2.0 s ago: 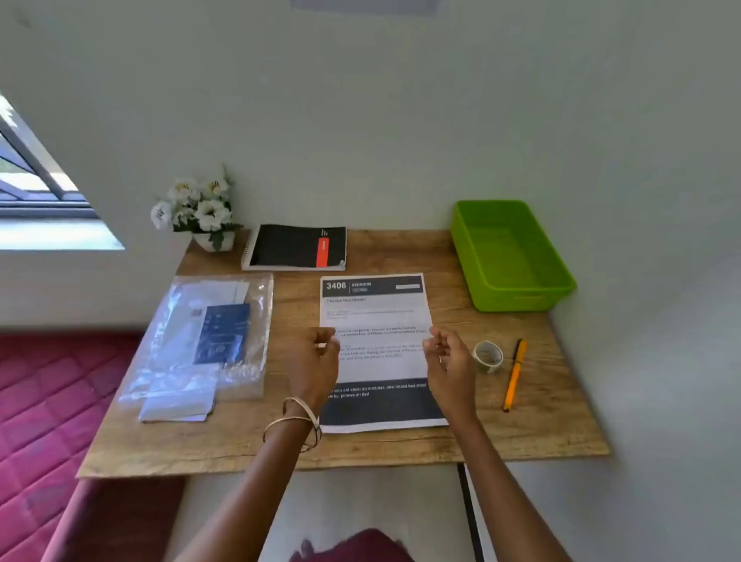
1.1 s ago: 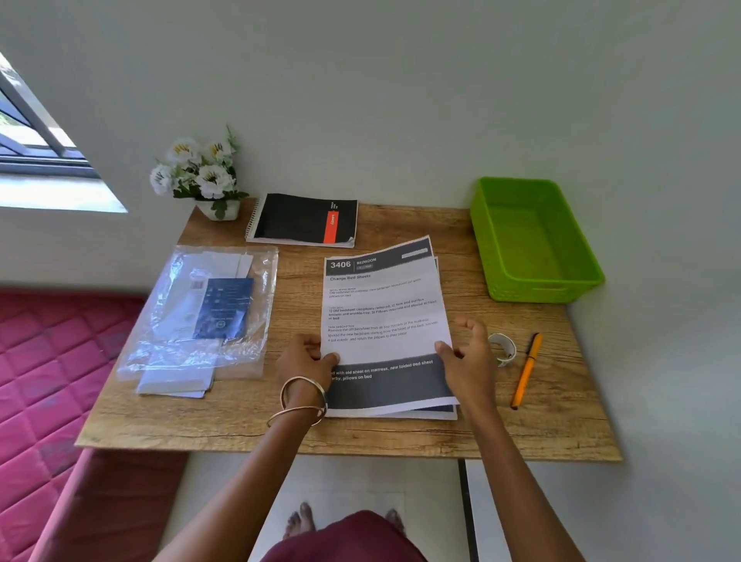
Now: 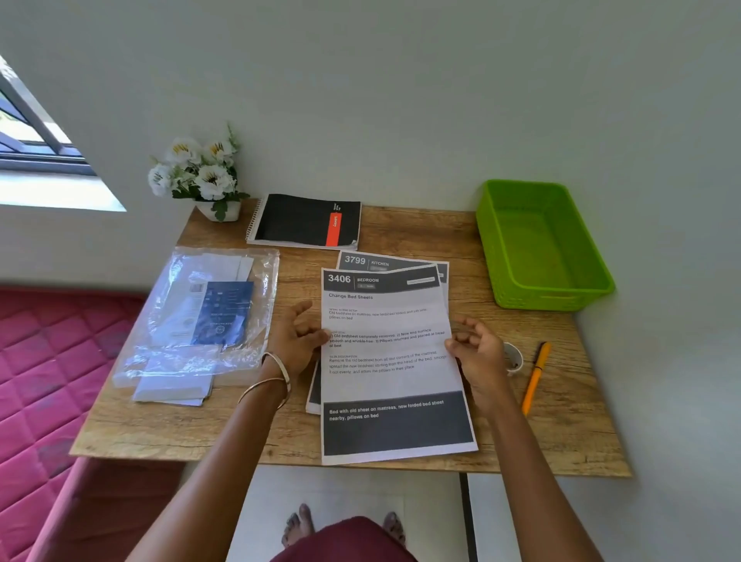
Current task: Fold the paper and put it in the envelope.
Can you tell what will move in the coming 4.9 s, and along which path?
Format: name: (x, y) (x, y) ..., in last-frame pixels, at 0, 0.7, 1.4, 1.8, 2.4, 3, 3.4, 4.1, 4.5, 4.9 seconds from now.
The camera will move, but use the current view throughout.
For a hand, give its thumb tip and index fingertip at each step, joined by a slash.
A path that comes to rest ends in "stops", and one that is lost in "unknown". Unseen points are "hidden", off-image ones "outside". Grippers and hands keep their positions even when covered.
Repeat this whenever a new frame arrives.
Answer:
printed paper sheet numbered 3406: (391, 362) (389, 367) (381, 372) (383, 376) (391, 373) (387, 364) (383, 364) (387, 358) (390, 352) (391, 325)
left hand: (328, 333)/(311, 305) (337, 324)/(332, 305) (326, 310)/(327, 288) (367, 349)/(365, 313) (361, 359)/(357, 338) (339, 339)/(357, 338) (350, 382)/(354, 340) (353, 426)/(362, 359) (356, 362)/(356, 349) (352, 322)/(333, 301)
right hand: (446, 341)/(453, 318) (441, 320)/(448, 309) (389, 338)/(387, 312) (381, 342)/(380, 310) (400, 458)/(393, 387) (423, 368)/(419, 368) (391, 389)/(383, 369) (448, 396)/(439, 382) (448, 326)/(442, 331) (444, 330)/(450, 302)

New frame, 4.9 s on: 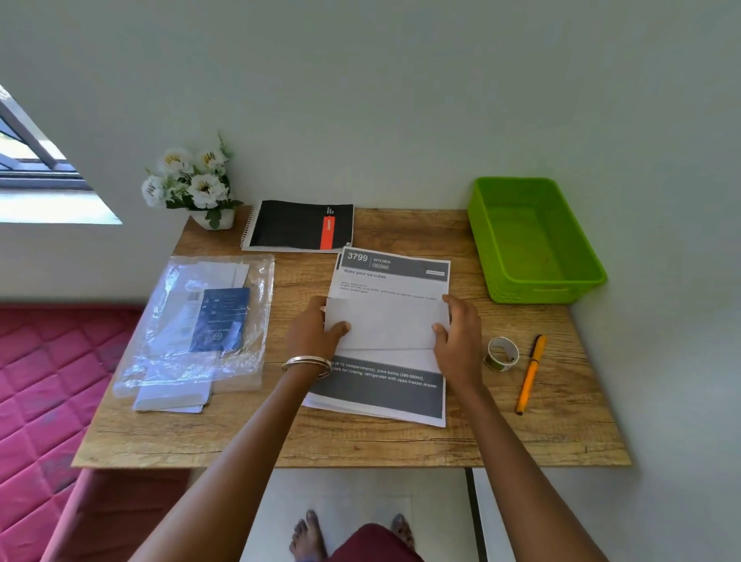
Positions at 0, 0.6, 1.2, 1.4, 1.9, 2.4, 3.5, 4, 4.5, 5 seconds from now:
printed paper sheet numbered 3406: (387, 324) (373, 331) (388, 333) (388, 336) (394, 325) (396, 344) (385, 358) stops
left hand: (348, 323)/(329, 303) (343, 334)/(352, 315) (350, 335)/(346, 305) (354, 340)/(342, 316) (338, 319)/(324, 305) (341, 340)/(346, 320) (168, 401)/(123, 408) (142, 392)/(128, 404) (154, 393)/(135, 390) (169, 408)/(168, 411)
right hand: (440, 327)/(445, 299) (382, 338)/(377, 309) (417, 338)/(416, 299) (418, 342)/(417, 304) (439, 310)/(445, 295) (442, 328)/(469, 300) (206, 390)/(212, 362) (199, 368)/(207, 359) stops

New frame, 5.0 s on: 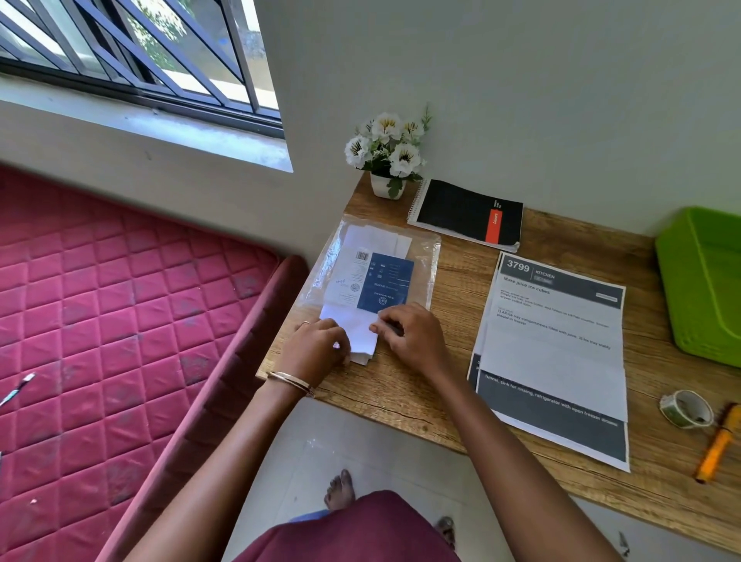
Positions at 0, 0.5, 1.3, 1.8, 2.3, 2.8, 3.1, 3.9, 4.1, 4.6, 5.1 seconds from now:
white envelope: (351, 324) (325, 307) (458, 272) (633, 299) (544, 332) (532, 317) (522, 307) (512, 340) (516, 341) (520, 335) (514, 333)
left hand: (346, 354)/(345, 356) (273, 300)/(312, 286) (399, 199)/(378, 171) (541, 258)/(526, 279) (542, 331)/(537, 321) (570, 377)/(554, 255) (543, 350)/(542, 253) (526, 388)/(530, 299) (530, 386)/(539, 305) (464, 357)/(516, 275) (525, 371)/(558, 284)
right hand: (372, 323)/(379, 319) (374, 326)/(380, 319) (581, 296)/(509, 279) (685, 348)/(690, 317) (635, 319)/(660, 280) (598, 311)/(603, 294) (618, 300)/(616, 295) (578, 352)/(572, 337) (586, 353)/(579, 341) (604, 351)/(608, 335) (601, 338)/(598, 338)

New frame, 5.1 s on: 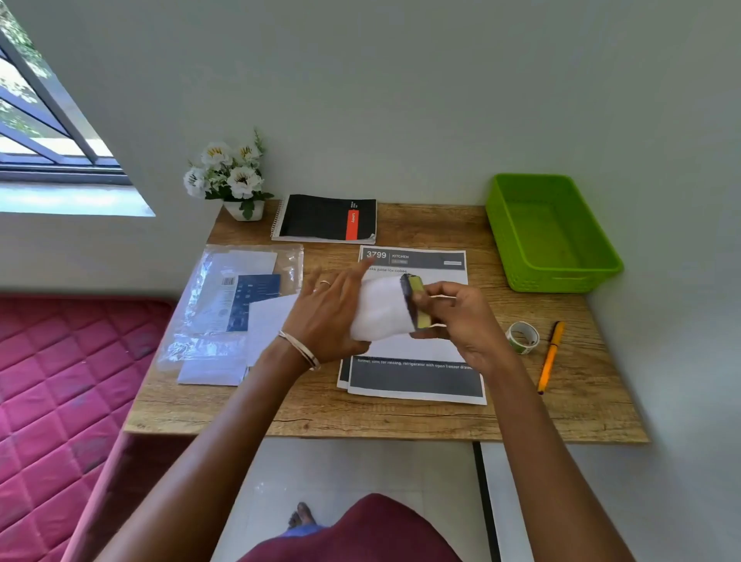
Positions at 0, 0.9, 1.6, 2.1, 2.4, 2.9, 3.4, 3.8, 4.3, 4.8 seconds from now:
printed paper sheet numbered 3406: (415, 348) (415, 348) (415, 324) (432, 312) (447, 262) (442, 276) (445, 303) (439, 297) (415, 263) hidden
white envelope: (353, 313) (305, 289) (309, 293) (305, 295) (304, 295) (293, 292) (300, 300) (323, 306) (332, 306) (346, 296)
left hand: (370, 344)/(370, 260) (326, 320)/(309, 250) (331, 323)/(315, 255) (329, 326)/(312, 256) (328, 329)/(308, 255) (319, 326)/(305, 244) (333, 329)/(314, 251) (359, 336)/(346, 261) (371, 331)/(350, 258) (378, 324)/(350, 252)
right hand: (414, 296)/(414, 297) (427, 322)/(433, 278) (425, 339)/(427, 311) (447, 301)/(445, 285) (476, 268)/(470, 257) (471, 264)/(461, 254) (462, 280)/(447, 273) (430, 235)/(430, 228) (418, 267)/(431, 260) (370, 287)/(381, 279)

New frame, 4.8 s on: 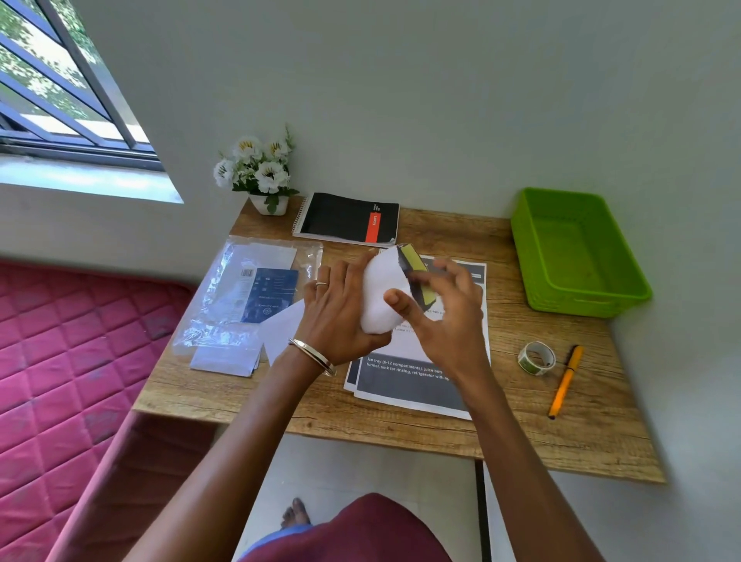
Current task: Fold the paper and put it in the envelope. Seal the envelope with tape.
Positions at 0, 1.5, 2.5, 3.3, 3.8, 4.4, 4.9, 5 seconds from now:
white envelope: (361, 299) (386, 363) (413, 297) (401, 359) (391, 360) stops
small tape roll: (536, 358) (536, 358) (536, 358) (536, 358) (536, 358) (546, 346) (513, 336) (506, 336)
left hand: (390, 329)/(369, 255) (399, 266)/(405, 262) (354, 272)/(358, 271) (344, 335)/(331, 311) (444, 330)/(441, 319) (521, 343)/(525, 333) (493, 332)/(490, 321) (489, 338)/(485, 324)
right hand: (386, 292)/(398, 284) (445, 278)/(447, 269) (423, 306)/(430, 279) (460, 364)/(474, 349) (538, 374)/(555, 333) (536, 358)/(542, 325) (502, 354)/(504, 321) (491, 355)/(497, 323)

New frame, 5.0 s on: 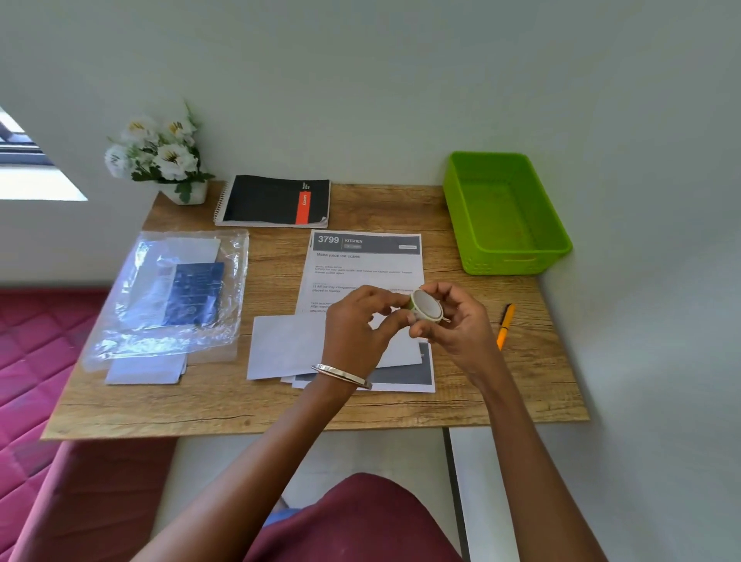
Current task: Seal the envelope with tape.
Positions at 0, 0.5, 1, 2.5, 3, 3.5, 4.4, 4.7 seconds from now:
small tape roll: (425, 307) (386, 319) (400, 324) (467, 317) stops
small piece of greenish tape: hidden hidden (368, 321) (370, 325) (368, 322) (379, 330) (400, 316) (399, 316)
left hand: (411, 311)/(406, 298) (361, 315)/(360, 310) (357, 317)/(363, 323) (352, 314)/(357, 316) (337, 313)/(340, 306) (373, 318)/(370, 318) (388, 320)/(383, 309) (388, 307)/(385, 304)
right hand: (409, 329)/(421, 295) (361, 349)/(382, 305) (383, 339)/(391, 307) (376, 307)/(369, 331) (369, 329)/(373, 315) (394, 327)/(388, 322) (412, 314)/(419, 309) (418, 310)/(417, 306)

